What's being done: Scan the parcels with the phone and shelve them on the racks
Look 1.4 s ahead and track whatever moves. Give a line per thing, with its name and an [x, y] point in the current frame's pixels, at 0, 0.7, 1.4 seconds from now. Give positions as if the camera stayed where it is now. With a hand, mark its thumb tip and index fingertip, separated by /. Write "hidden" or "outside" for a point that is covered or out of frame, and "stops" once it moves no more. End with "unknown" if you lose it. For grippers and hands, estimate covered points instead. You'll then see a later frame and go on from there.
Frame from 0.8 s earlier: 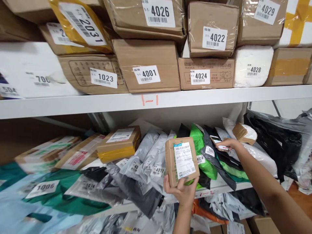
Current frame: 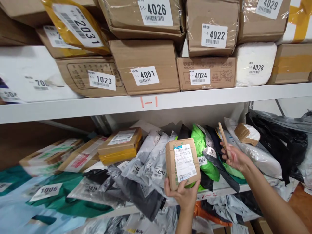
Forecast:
smartphone: [224, 140] [204, 163] [206, 157]
left hand: [193, 176]/[186, 182] [186, 183]/[183, 173] [184, 142]/[183, 142]
right hand: [221, 145]/[219, 145] [209, 163]/[199, 160] [210, 157]/[202, 153]

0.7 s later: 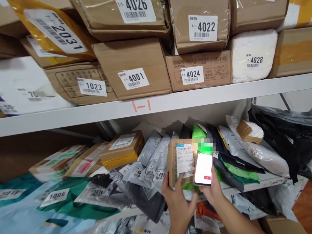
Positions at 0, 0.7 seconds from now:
smartphone: [204, 166] [206, 160]
left hand: [187, 186]/[183, 176] [184, 144]/[183, 144]
right hand: [209, 166]/[201, 161] [210, 160]/[203, 154]

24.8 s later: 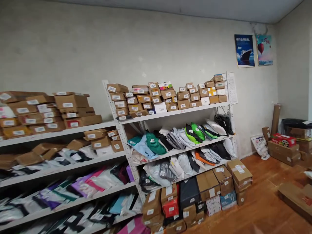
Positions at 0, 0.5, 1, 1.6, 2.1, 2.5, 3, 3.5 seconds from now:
smartphone: hidden [178, 130] [177, 129] [192, 142] [197, 143] stops

